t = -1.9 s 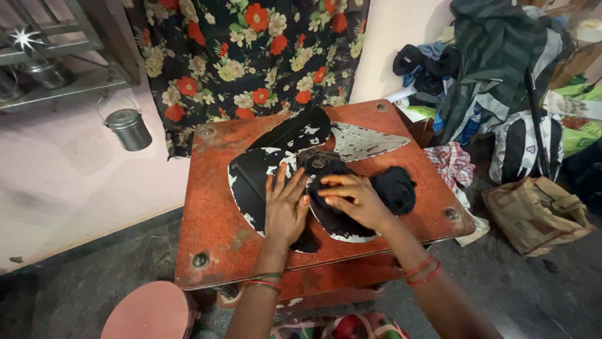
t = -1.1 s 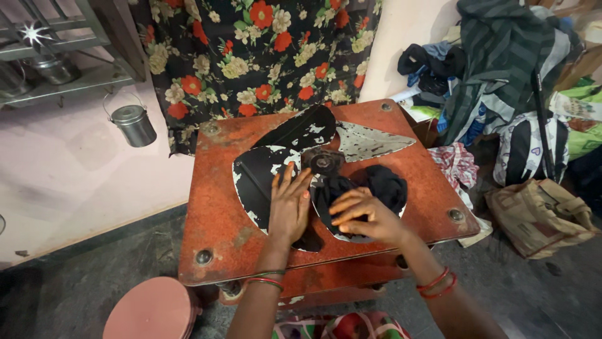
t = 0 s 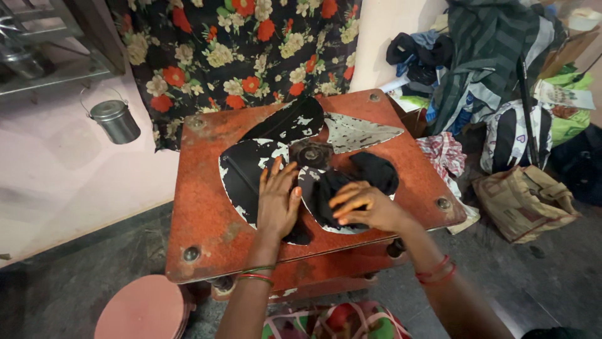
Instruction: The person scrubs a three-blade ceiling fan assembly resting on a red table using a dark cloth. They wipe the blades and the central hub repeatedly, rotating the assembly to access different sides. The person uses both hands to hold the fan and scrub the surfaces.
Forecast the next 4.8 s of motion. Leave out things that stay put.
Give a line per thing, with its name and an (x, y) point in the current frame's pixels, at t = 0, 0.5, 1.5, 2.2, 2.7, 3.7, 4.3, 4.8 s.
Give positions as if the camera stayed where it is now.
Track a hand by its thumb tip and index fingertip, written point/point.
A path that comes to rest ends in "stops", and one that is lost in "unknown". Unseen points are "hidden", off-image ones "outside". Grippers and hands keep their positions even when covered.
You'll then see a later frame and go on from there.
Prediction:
dark cleaning cloth: (359, 179) (389, 169) (428, 167) (367, 171) (368, 183) (363, 171) (369, 168) (370, 187)
left hand: (299, 186)/(297, 172) (302, 190)/(297, 169) (308, 195)/(304, 169) (307, 195)/(303, 169) (308, 195)/(304, 170) (307, 196)/(302, 171) (309, 196)/(305, 171) (304, 193)/(299, 169)
right hand: (341, 226)/(336, 217) (362, 212)/(358, 205) (379, 185)/(376, 178) (343, 207)/(335, 198) (332, 216)/(328, 204) (382, 132)/(377, 141) (355, 202)/(349, 184) (310, 188)/(310, 176)

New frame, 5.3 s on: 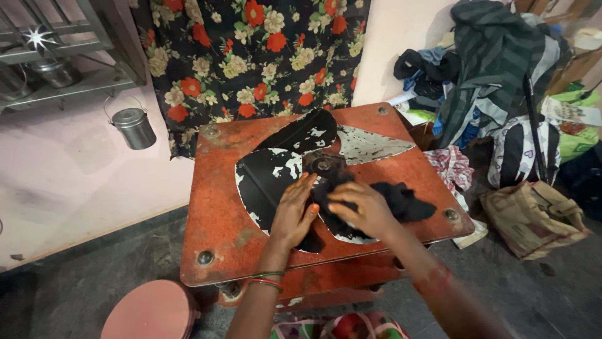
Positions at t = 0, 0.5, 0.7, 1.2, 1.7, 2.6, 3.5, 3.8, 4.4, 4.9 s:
dark cleaning cloth: (386, 198) (380, 198) (398, 196) (384, 201) (459, 196) (456, 208) (459, 222) (462, 214) (373, 216) (412, 232)
left hand: (319, 206)/(312, 176) (323, 208)/(313, 176) (325, 210)/(318, 179) (327, 216)/(319, 181) (327, 215)/(318, 183) (328, 216)/(320, 185) (330, 222)/(319, 185) stops
right hand: (333, 210)/(332, 197) (342, 229)/(339, 216) (366, 231)/(365, 219) (340, 231)/(340, 217) (398, 195)/(405, 185) (390, 196)/(396, 189) (394, 203)/(401, 197) (400, 189)/(408, 182) (358, 242)/(352, 230) (386, 224)/(383, 216)

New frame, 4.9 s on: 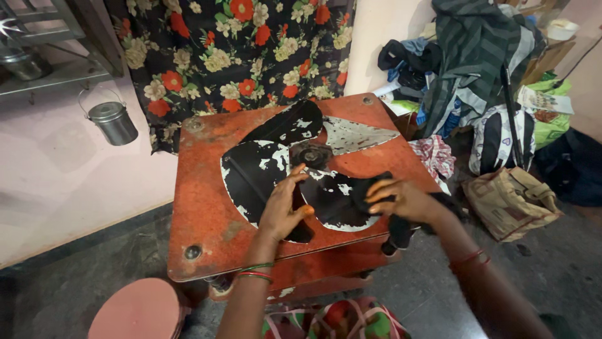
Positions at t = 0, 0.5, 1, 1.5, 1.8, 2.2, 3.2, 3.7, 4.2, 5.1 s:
dark cleaning cloth: (397, 218) (332, 206) (342, 210) (396, 204) (401, 215) (401, 206) (344, 215) (352, 215) (407, 206) (378, 246)
left hand: (318, 209)/(304, 176) (314, 211)/(298, 174) (319, 213)/(297, 164) (318, 212)/(300, 165) (318, 212)/(301, 167) (317, 210)/(301, 167) (318, 212)/(296, 165) (318, 213)/(300, 166) stops
right hand: (372, 212)/(369, 204) (305, 192)/(301, 182) (311, 188)/(310, 178) (375, 188)/(376, 176) (372, 191)/(376, 181) (384, 181)/(388, 175) (313, 196)/(310, 185) (315, 194)/(312, 184) (387, 183)/(387, 173) (350, 223)/(349, 210)

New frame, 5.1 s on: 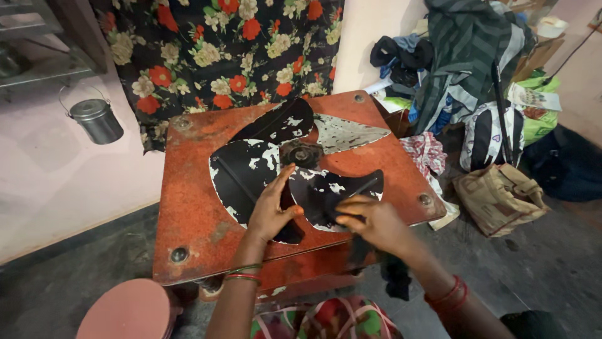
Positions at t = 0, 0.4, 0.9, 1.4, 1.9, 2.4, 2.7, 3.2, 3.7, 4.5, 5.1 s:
dark cleaning cloth: (369, 245) (392, 232) (388, 218) (372, 223) (348, 227) (404, 223) (368, 252) (396, 220) (355, 248) (375, 227) (374, 242)
right hand: (340, 222)/(339, 209) (371, 206)/(373, 194) (369, 191)/(367, 182) (336, 191)/(339, 182) (307, 210)/(301, 197) (374, 200)/(371, 193) (342, 219)/(341, 208) (377, 177)/(380, 175) (332, 236)/(326, 223) (334, 191)/(334, 182) (342, 223)/(336, 212)

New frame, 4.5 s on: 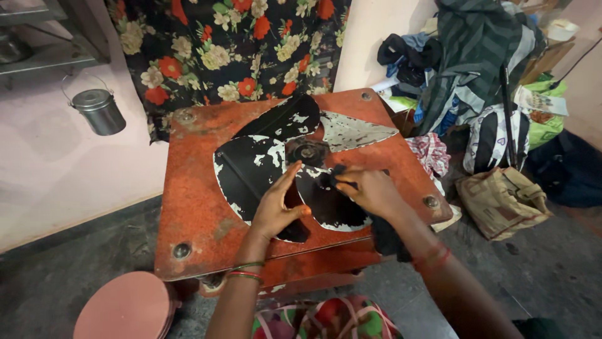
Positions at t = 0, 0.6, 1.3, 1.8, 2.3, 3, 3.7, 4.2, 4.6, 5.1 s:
dark cleaning cloth: (380, 226) (380, 242) (354, 212) (392, 233) (391, 252) (371, 221) (394, 231) (357, 236) (394, 237) (386, 241)
right hand: (340, 189)/(340, 180) (347, 221)/(341, 210) (305, 180)/(301, 169) (362, 201)/(360, 191) (360, 219)/(358, 209) (327, 182)/(326, 175) (359, 192)/(356, 182) (310, 212)/(303, 200) (366, 203)/(362, 194) (358, 205)/(358, 194)

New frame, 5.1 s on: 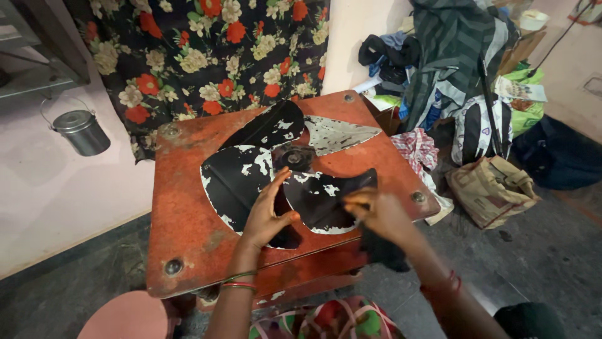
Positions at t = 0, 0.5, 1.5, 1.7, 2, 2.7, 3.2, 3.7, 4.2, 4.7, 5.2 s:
dark cleaning cloth: (378, 243) (392, 254) (389, 226) (360, 235) (339, 231) (354, 230) (389, 231) (353, 264) (367, 187) (350, 211) (318, 204)
right hand: (347, 209)/(347, 198) (357, 215)/(357, 205) (362, 181)/(363, 176) (323, 194)/(323, 185) (292, 204)/(287, 193) (312, 194)/(307, 183) (373, 183)/(374, 176) (327, 227)/(324, 213) (371, 139)/(370, 126) (343, 204)/(342, 188) (309, 190)/(313, 184)

